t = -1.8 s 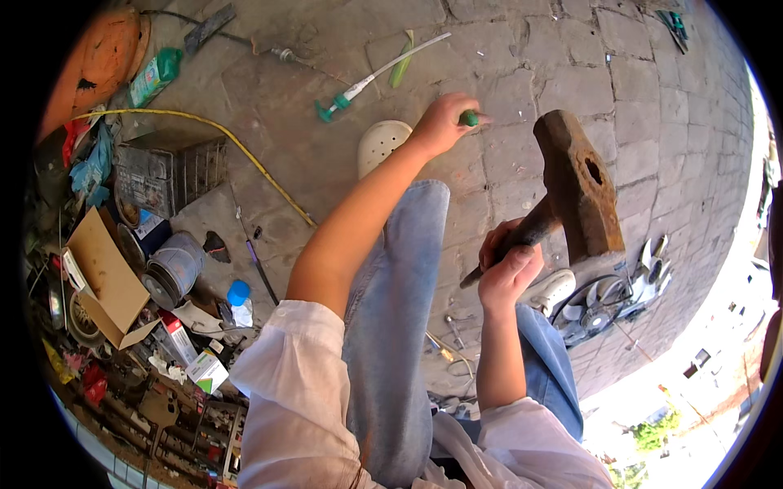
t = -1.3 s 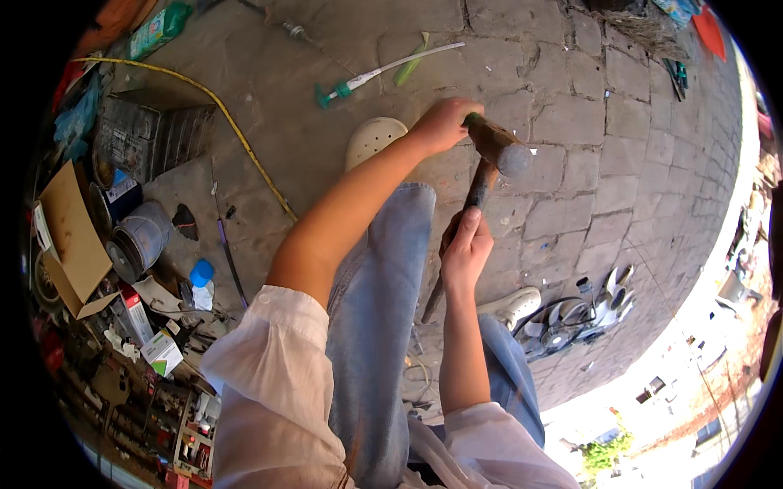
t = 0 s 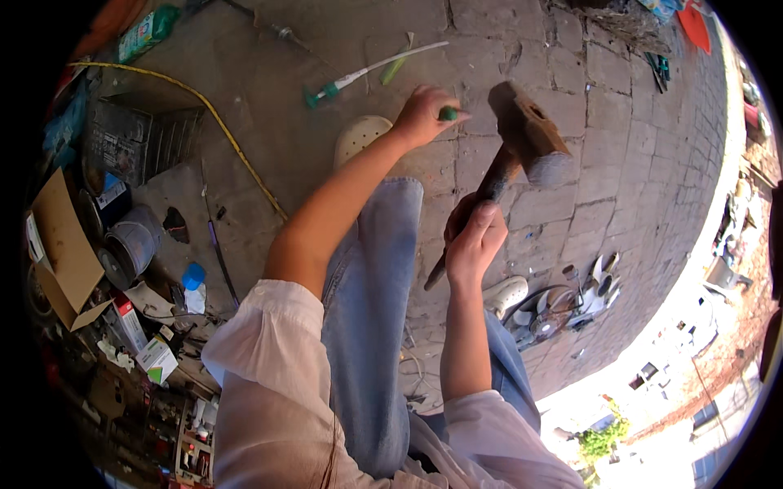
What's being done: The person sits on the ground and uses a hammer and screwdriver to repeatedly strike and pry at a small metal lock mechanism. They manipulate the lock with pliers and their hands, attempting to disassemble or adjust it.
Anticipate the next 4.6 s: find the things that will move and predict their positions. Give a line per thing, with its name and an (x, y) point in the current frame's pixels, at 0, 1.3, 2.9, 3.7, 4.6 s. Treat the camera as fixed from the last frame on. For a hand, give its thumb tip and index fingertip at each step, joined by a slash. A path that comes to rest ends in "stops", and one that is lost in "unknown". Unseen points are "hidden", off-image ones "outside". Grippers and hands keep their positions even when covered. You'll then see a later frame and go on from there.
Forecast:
rusty hammer with dark handle: (503, 169) (458, 229) (424, 236) stops
green-handled screwdriver: (451, 115) (420, 80) (438, 123) (435, 128) (430, 148)
small copper-colored lock part: (466, 116) (453, 101) (431, 110) (408, 128) (408, 128)
left hand: (459, 118)/(451, 109) (446, 78)/(449, 86) (423, 114)/(419, 106) (396, 97)/(394, 93) (422, 147)/(432, 161)
right hand: (489, 208)/(461, 220) (448, 243)/(430, 263) (437, 125)/(438, 123) (430, 134)/(433, 137) (424, 152)/(430, 154)

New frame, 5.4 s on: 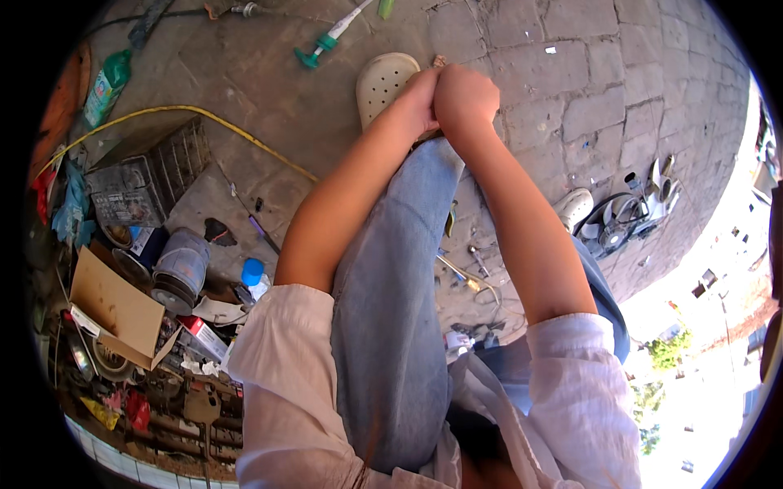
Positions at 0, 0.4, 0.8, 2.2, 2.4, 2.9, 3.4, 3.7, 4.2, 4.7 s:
green-handled screwdriver: hidden hidden (450, 78) (467, 95) (467, 89) (471, 93) (464, 81) (460, 70) (520, 173) (531, 224)
small copper-colored lock part: (439, 60) (439, 60) (439, 60) (439, 60) (439, 60) (439, 60) (439, 60) (440, 48) (731, 202) (649, 208)
left hand: (452, 69)/(466, 79) (444, 70)/(458, 80) (444, 80)/(462, 90) (464, 79)/(476, 88) (469, 78)/(478, 87) (470, 73)/(478, 79) (464, 73)/(469, 81) (459, 68)/(464, 78) (536, 133)/(542, 114) (595, 215)/(583, 197)
right hand: (450, 84)/(452, 91) (435, 83)/(441, 82) (455, 97)/(460, 95) (467, 85)/(463, 93) (470, 86)/(466, 97) (475, 79)/(465, 95) (466, 81)/(455, 95) (465, 75)/(449, 89) (532, 163)/(513, 203) (548, 214)/(521, 232)

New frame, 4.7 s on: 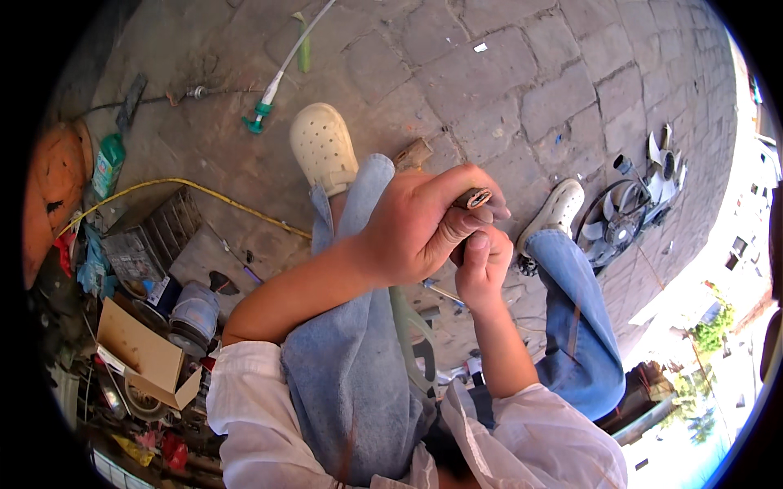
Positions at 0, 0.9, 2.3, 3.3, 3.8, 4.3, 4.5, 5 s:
green-handled screwdriver: (461, 244) outside outside stops
small copper-colored lock part: (478, 198) outside outside outside stops
left hand: (495, 222)/(491, 202) outside/(466, 487) outside outside outside outside outside outside
right hand: (471, 230)/(458, 254) outside outside outside outside stops

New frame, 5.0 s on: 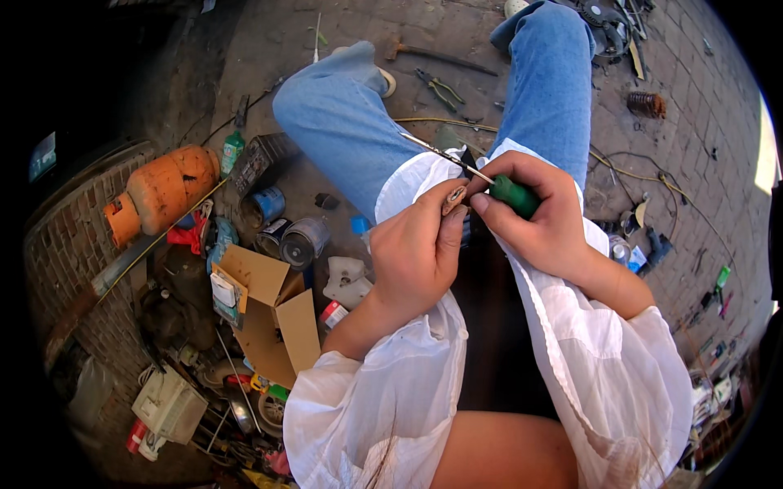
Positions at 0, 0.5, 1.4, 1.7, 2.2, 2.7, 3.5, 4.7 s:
green-handled screwdriver: (480, 175) (478, 165) (471, 165) (473, 161) (486, 193) (464, 190) (461, 184) (429, 188)
small copper-colored lock part: (455, 197) (461, 209) (457, 208) (435, 203) (402, 182) (398, 175) (395, 154) (350, 156)
left hand: (462, 206)/(459, 183) (428, 196)/(484, 221) (417, 186)/(478, 224) (393, 186)/(464, 225) (373, 180)/(437, 191) (405, 181)/(423, 172) (385, 195)/(396, 122) (270, 145)/(383, 134)
right hand: (479, 206)/(476, 189) (476, 202)/(467, 189) (472, 200)/(455, 192) (501, 179)/(470, 161) (512, 212)/(493, 185) (497, 221)/(476, 186) (479, 216)/(453, 176) (444, 190)/(432, 202)

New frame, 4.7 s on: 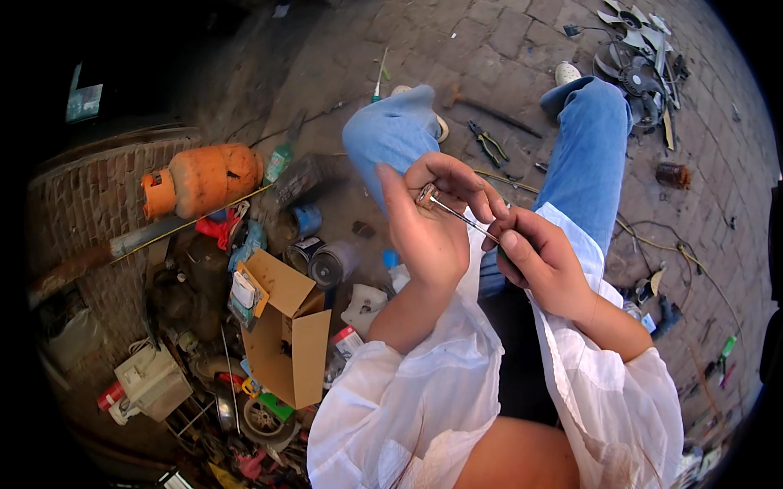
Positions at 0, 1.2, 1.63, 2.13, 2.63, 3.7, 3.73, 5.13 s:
green-handled screwdriver: (487, 235) (439, 104) (452, 101) (437, 101) (436, 101) (431, 98) (431, 97) (414, 100)
small copper-colored lock part: (426, 196) hidden (426, 89) (428, 90) (427, 91) (427, 89) (427, 89) (421, 86)
left hand: (366, 170)/(464, 185) (364, 65)/(369, 63) (425, 98)/(423, 91) (427, 95)/(425, 89) (427, 97)/(423, 91) (426, 93)/(422, 93) (426, 93)/(422, 93) (414, 98)/(408, 92)
right hand: (500, 238)/(486, 247) (438, 93)/(435, 101) (450, 100)/(450, 108) (437, 100)/(434, 108) (435, 100)/(432, 108) (431, 95)/(425, 101) (431, 96)/(425, 101) (418, 98)/(416, 102)

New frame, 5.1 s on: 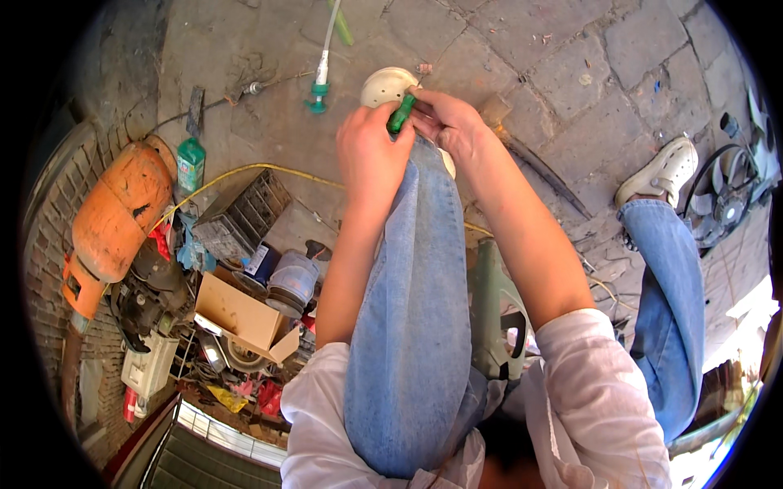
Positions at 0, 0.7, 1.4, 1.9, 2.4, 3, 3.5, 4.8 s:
rusty hammer with dark handle: (522, 152) (522, 152) (516, 142) (529, 110) (332, 147) (324, 162) (360, 130) (381, 121)
green-handled screwdriver: (404, 108) (402, 105) (379, 73) (389, 68) (387, 71) (387, 73) (388, 73) (416, 69)
left hand: (407, 124)/(395, 104) (417, 106)/(411, 91) (387, 59)/(400, 64) (400, 55)/(404, 64) (396, 57)/(405, 65) (394, 58)/(405, 67) (395, 57)/(408, 62) (406, 54)/(407, 62)
right hand: (412, 87)/(406, 93) (412, 86)/(409, 93) (547, 181)/(558, 170) (519, 157)/(540, 181) (390, 228)/(425, 216) (377, 228)/(417, 229) (384, 205)/(419, 215) (407, 194)/(443, 206)

